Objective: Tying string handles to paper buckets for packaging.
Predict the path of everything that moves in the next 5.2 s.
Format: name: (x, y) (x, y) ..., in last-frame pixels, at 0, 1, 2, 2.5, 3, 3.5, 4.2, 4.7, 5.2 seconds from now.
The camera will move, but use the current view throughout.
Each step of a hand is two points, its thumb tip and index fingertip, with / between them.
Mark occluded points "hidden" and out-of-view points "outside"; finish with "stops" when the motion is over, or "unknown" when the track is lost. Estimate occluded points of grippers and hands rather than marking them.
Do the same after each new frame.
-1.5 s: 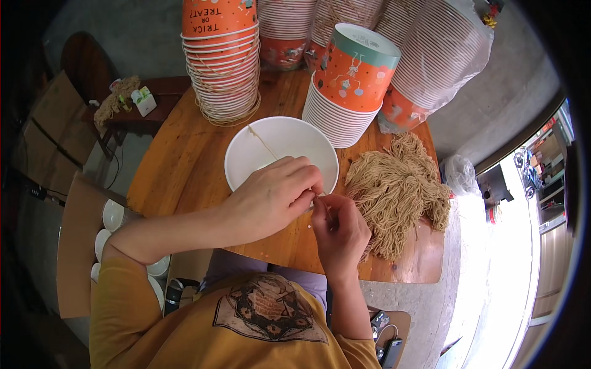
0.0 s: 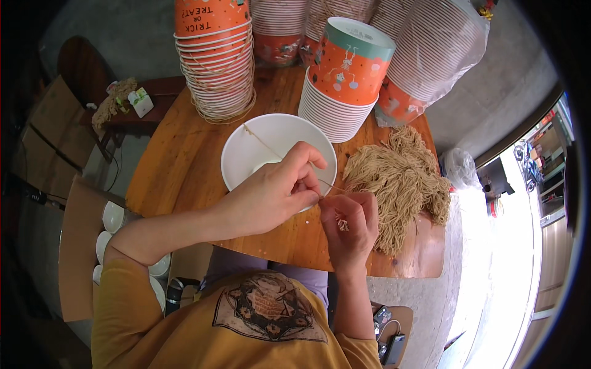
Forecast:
left hand: (313, 199)/(317, 168) (316, 201)/(319, 175) (316, 197)/(322, 176) (317, 201)/(323, 182) (319, 205)/(329, 192) (316, 201)/(323, 181) (312, 201)/(317, 186) (308, 199)/(307, 190) (304, 194)/(306, 186)
right hand: (325, 206)/(333, 200) (329, 203)/(333, 201) (324, 212)/(332, 206) (320, 210)/(332, 204) (324, 208)/(332, 205) (321, 207)/(330, 204) (340, 198)/(337, 198) (341, 198)/(339, 199) (322, 207)/(329, 195)

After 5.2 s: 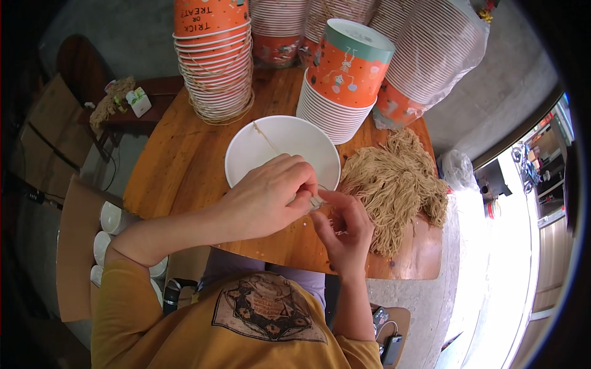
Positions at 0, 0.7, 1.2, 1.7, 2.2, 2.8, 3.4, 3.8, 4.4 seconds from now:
orange paper bucket with white inside: (283, 153) (279, 166) (296, 171) (304, 172) (285, 170) (183, 135) (186, 126) stops
tan twine string: (275, 148) (288, 146) (265, 190) (296, 172) (291, 159) (217, 166) (229, 151) stops
orange paper bucket with white inside: (352, 63) (352, 63) (352, 63) (352, 63) (352, 63) (352, 63) (350, 64) (356, 53) (323, 116)
left hand: (303, 196)/(305, 189) (279, 222)/(282, 208) (273, 201)/(270, 191) (277, 203)/(268, 199) (250, 203)/(249, 194) (154, 152)/(150, 117) (174, 151)/(174, 130) (174, 152)/(175, 127) (263, 164)/(269, 122)
right hand: (321, 210)/(328, 198) (351, 218)/(354, 205) (291, 184)/(291, 180) (326, 166)/(327, 169) (312, 208)/(321, 190) (231, 145)/(232, 156) (370, 52)/(376, 47) (381, 37)/(386, 33) (374, 191)/(382, 188)

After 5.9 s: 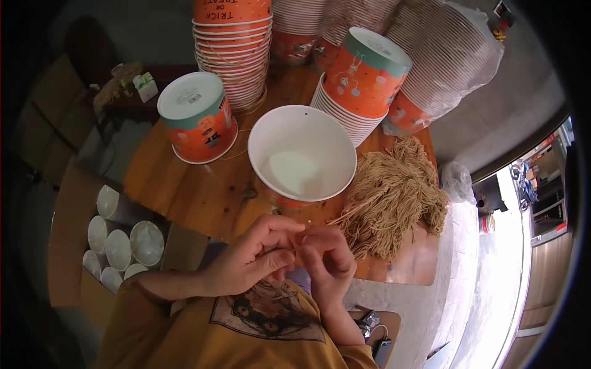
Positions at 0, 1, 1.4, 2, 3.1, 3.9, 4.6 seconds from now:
orange paper bucket with white inside: (302, 155) (304, 157) (299, 153) (302, 150) (301, 147) (307, 137) (291, 145)
tan twine string: (331, 222) (318, 230) (310, 222) (314, 206) (312, 193) (324, 181) (331, 183)
left hand: (288, 257)/(297, 226) (286, 198)/(291, 189) (296, 204)/(293, 196) (305, 197)/(307, 191) (306, 193)/(313, 185) (324, 176)/(323, 173) (328, 193)/(324, 188)
right hand: (297, 249)/(302, 244) (317, 234)/(319, 232) (314, 226)/(318, 220) (313, 220)/(319, 216) (314, 201)/(321, 207) (324, 189)/(328, 187) (340, 185)/(338, 181)

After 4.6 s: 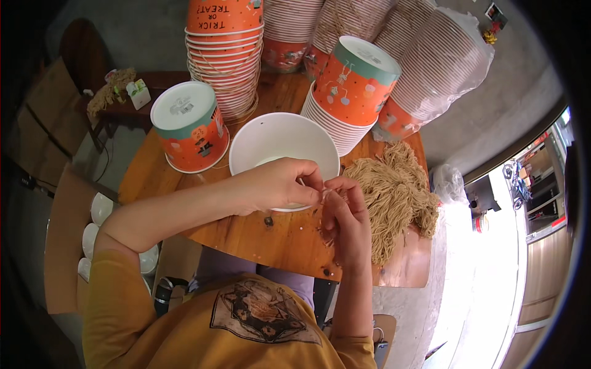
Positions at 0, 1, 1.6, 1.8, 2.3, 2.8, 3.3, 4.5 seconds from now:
orange paper bucket with white inside: (284, 155) (297, 158) (294, 160) (295, 159) (295, 154) (309, 164) (304, 167) (304, 160)
tan twine string: (323, 192) (333, 195) (324, 190) (326, 187) (339, 196) (342, 198) (343, 193) (350, 196)
left hand: (321, 202)/(317, 197) (331, 201)/(330, 198) (329, 206)/(329, 209) (331, 204)/(330, 208) (334, 194)/(334, 185) (337, 206)/(339, 201) (340, 213)/(337, 215) (346, 202)/(348, 202)
right hand: (332, 194)/(330, 190) (338, 189)/(338, 191) (344, 155)/(332, 156) (339, 142)/(327, 142) (349, 185)/(349, 179) (345, 203)/(352, 198) (350, 175)/(349, 174) (333, 217)/(343, 211)

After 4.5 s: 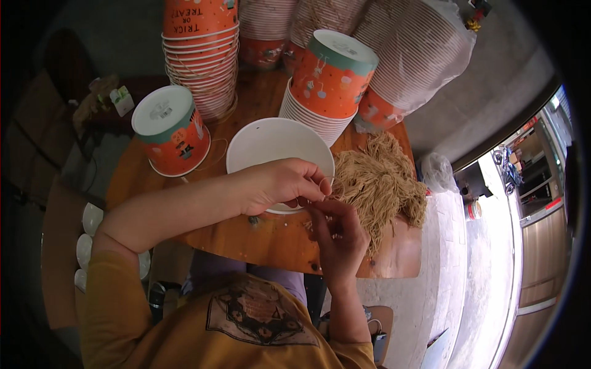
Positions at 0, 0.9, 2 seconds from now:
tan twine string: (328, 189) (317, 198) (307, 197)
left hand: (324, 196)/(327, 195) (309, 201)/(313, 191) (301, 208)/(307, 195)
right hand: (312, 211)/(322, 205) (323, 211)/(333, 190) (315, 203)/(320, 201)

